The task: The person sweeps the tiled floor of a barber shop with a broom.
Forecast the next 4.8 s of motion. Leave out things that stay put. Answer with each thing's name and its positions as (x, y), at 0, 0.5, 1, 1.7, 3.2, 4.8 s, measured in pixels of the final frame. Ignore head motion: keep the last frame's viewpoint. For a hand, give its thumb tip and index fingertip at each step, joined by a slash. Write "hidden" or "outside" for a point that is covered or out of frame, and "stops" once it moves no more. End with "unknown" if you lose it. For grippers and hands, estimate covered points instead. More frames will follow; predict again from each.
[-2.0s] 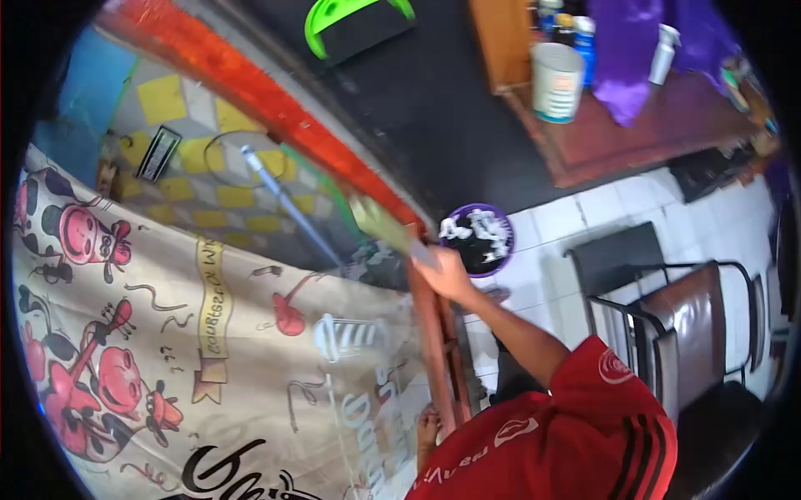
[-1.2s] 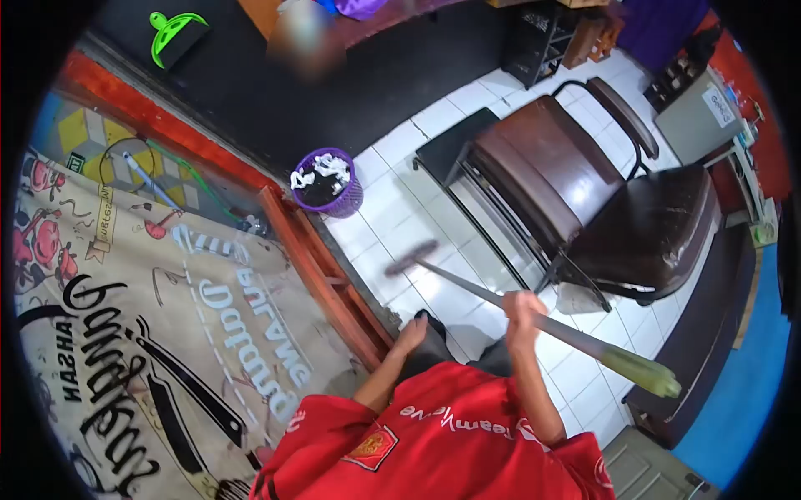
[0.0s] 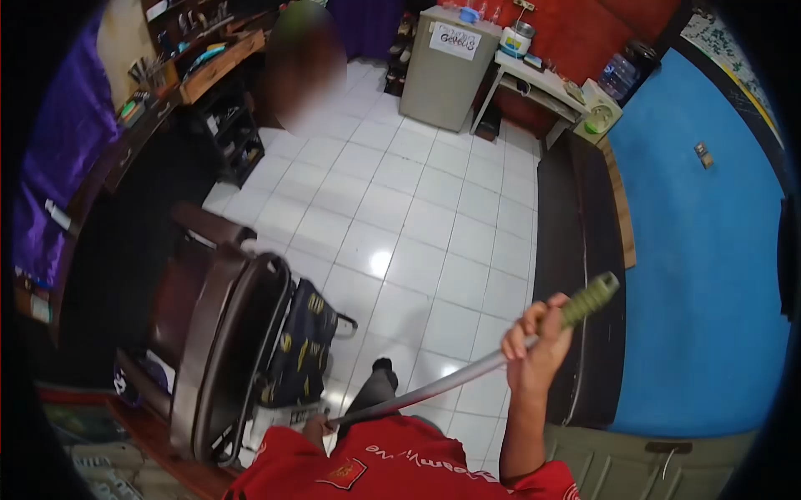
broom with purple bristles and green grip: (438, 386) (461, 207) (442, 160) (403, 78) (347, 28) (359, 63)
left hand: (330, 421)/(332, 424) (373, 339)/(376, 344) (406, 225)/(406, 231) (338, 109)/(338, 115) (318, 52)/(319, 56) (303, 77)/(302, 79)
right hand: (560, 306)/(549, 302) (504, 123)/(525, 105) (449, 126)/(458, 128) (426, 87)/(430, 94) (357, 30)/(357, 32) (366, 67)/(367, 72)

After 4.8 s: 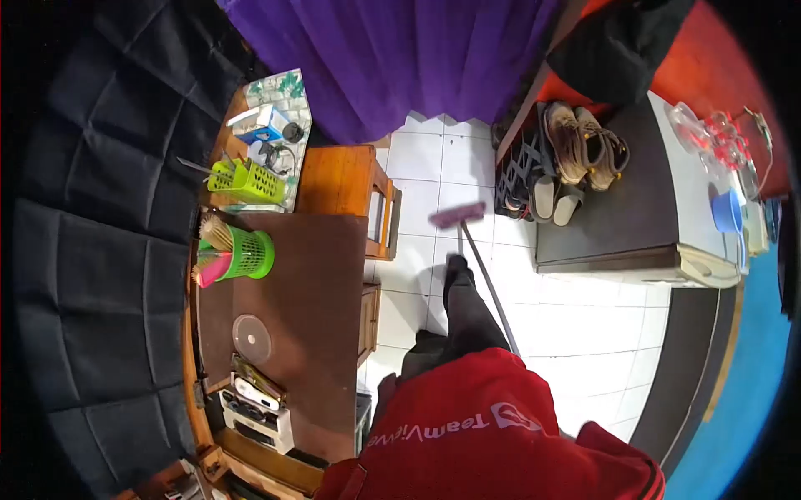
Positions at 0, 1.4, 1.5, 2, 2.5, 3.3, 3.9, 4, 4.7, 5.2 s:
broom with purple bristles and green grip: (483, 271) (480, 331) (479, 354) (491, 314) (480, 335) (523, 473) (586, 377) (592, 379) (436, 144) (474, 143)
left hand: (400, 377)/(397, 374) (390, 420)/(393, 420) (389, 423)/(390, 423) (410, 446)/(409, 444) (415, 455)/(414, 450) (502, 437)/(501, 435) (558, 360)/(556, 353) (565, 369)/(560, 361) (423, 157)/(423, 155) (496, 167)/(482, 171)
right hand: (538, 395)/(538, 392) (494, 467)/(497, 471) (495, 487)/(498, 492) (501, 384)/(503, 386) (489, 394)/(496, 380) outside (632, 461)/(619, 467) (665, 466)/(639, 475) (533, 116)/(519, 132) (586, 102)/(565, 127)

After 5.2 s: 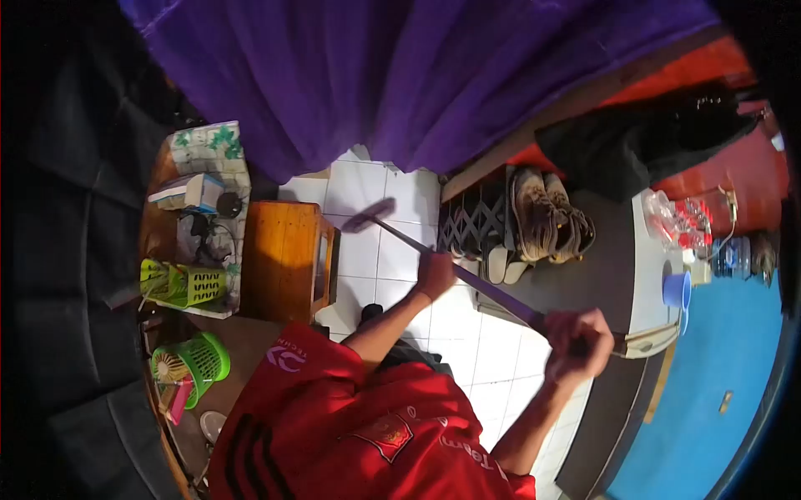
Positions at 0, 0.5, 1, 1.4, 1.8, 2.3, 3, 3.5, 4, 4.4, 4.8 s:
broom with purple bristles and green grip: (458, 271) (500, 303) (476, 328) (519, 416) (531, 404) (549, 479) outside outside (435, 460) (446, 375) (433, 405)
left hand: (465, 266)/(450, 268) (502, 303)/(498, 292) (462, 322)/(464, 315) (509, 401)/(499, 399) (512, 370)/(507, 368) (529, 448)/(523, 448) (463, 474)/(461, 475) (436, 442)/(428, 445) (442, 406)/(437, 404) (431, 334)/(424, 335) (438, 350)/(430, 351)
right hand: (609, 327)/(577, 339) (616, 450)/(595, 454) (559, 427)/(533, 430) outside (568, 473)/(560, 473) outside outside outside outside (553, 404)/(550, 398) (635, 399)/(616, 399)

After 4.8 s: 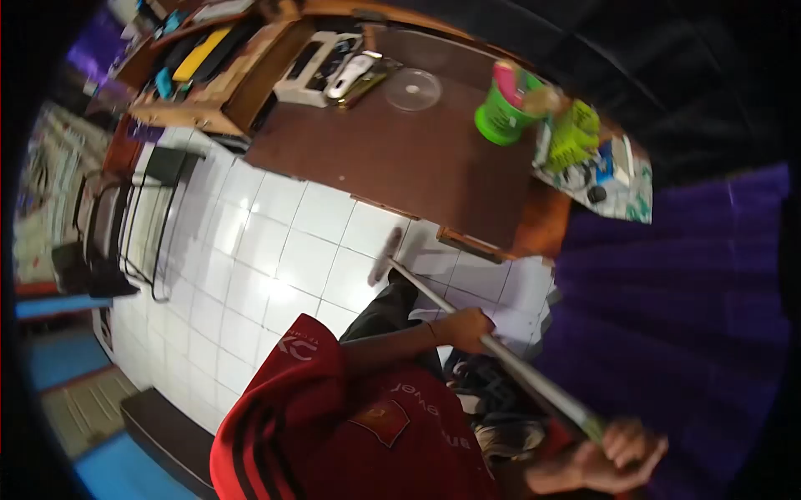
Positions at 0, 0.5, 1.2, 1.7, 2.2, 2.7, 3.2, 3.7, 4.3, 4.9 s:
broom with purple bristles and green grip: (488, 341) (423, 259) (479, 277) (302, 310) (257, 410) (237, 404) (292, 387) (169, 323) (158, 304) (167, 226)
left hand: (487, 347)/(480, 339) (437, 272)/(437, 266) (485, 278)/(494, 266) (329, 284)/(324, 287) (290, 364)/(301, 373) (245, 352)/(255, 359) (334, 351)/(336, 357) (199, 283)/(205, 294) (195, 281)/(201, 287) (227, 189)/(226, 195)
right hand: (659, 453)/(635, 458) (562, 281)/(542, 292) (692, 349)/(674, 353) (351, 330)/(360, 334) (120, 400)/(144, 409) (203, 470)/(201, 453) (184, 385)/(195, 384) (58, 286)/(72, 282) (81, 288)/(89, 278) (70, 278)/(82, 267)

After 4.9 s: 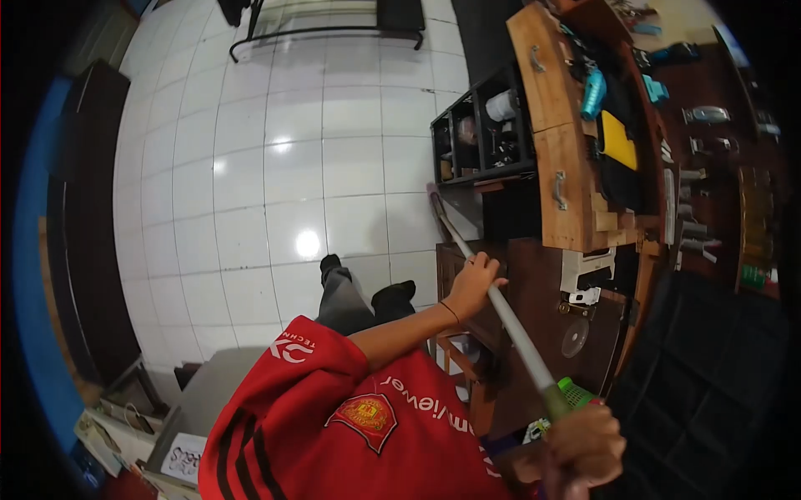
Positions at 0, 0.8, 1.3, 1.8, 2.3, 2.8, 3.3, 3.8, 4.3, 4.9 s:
broom with purple bristles and green grip: (498, 300) (509, 269) (363, 264) (418, 307) (405, 256) (527, 199) (456, 128) (433, 94) (430, 86) (353, 63)
left hand: (504, 278)/(494, 271) (497, 273)/(500, 263) (365, 253)/(361, 250) (449, 298)/(434, 298) (394, 249)/(386, 250) (509, 201)/(493, 207) (455, 167)/(437, 169) (444, 142)/(430, 143) (456, 136)/(440, 139) (363, 109)/(360, 103)
right hand: (578, 488)/(574, 469) (637, 342)/(618, 346) (537, 336)/(525, 343) (487, 449)/(468, 451) (552, 333)/(540, 343) (631, 312)/(624, 315) (636, 134)/(623, 159) (518, 21)/(516, 65) outside/(532, 40) (560, 26)/(548, 37)

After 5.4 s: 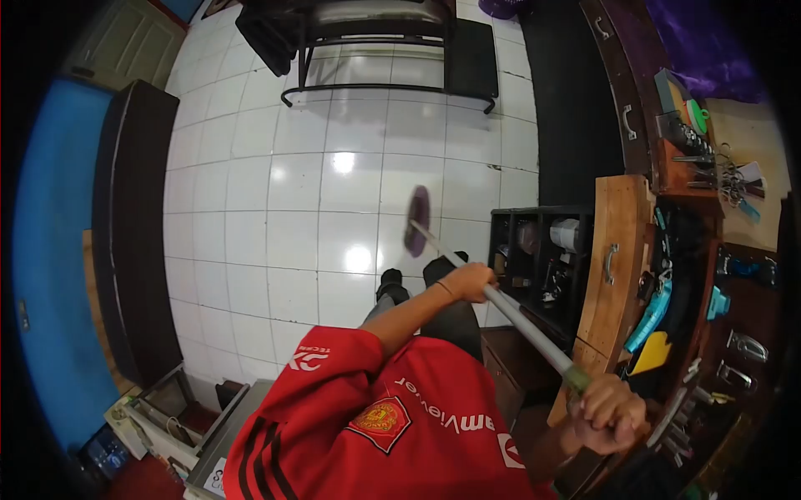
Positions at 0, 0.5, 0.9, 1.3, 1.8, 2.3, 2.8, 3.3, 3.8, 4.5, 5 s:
broom with purple bristles and green grip: (493, 295) (587, 200) (594, 140) (478, 117) (526, 64) (512, 64) (407, 33) (366, 71) (194, 34) (197, 121) (136, 73)
left hand: (490, 292)/(485, 289) (565, 209)/(547, 197) (596, 176)/(579, 172) (478, 154)/(476, 149) (570, 112)/(565, 112) (529, 103)/(531, 98) (415, 60)/(408, 62) (408, 94)/(402, 89) (235, 33)/(234, 41) (265, 159)/(257, 164) (181, 78)/(177, 84)
right hand: (618, 416)/(606, 420) (729, 338)/(715, 340) (653, 146)/(656, 156) (621, 126)/(631, 127) unknown

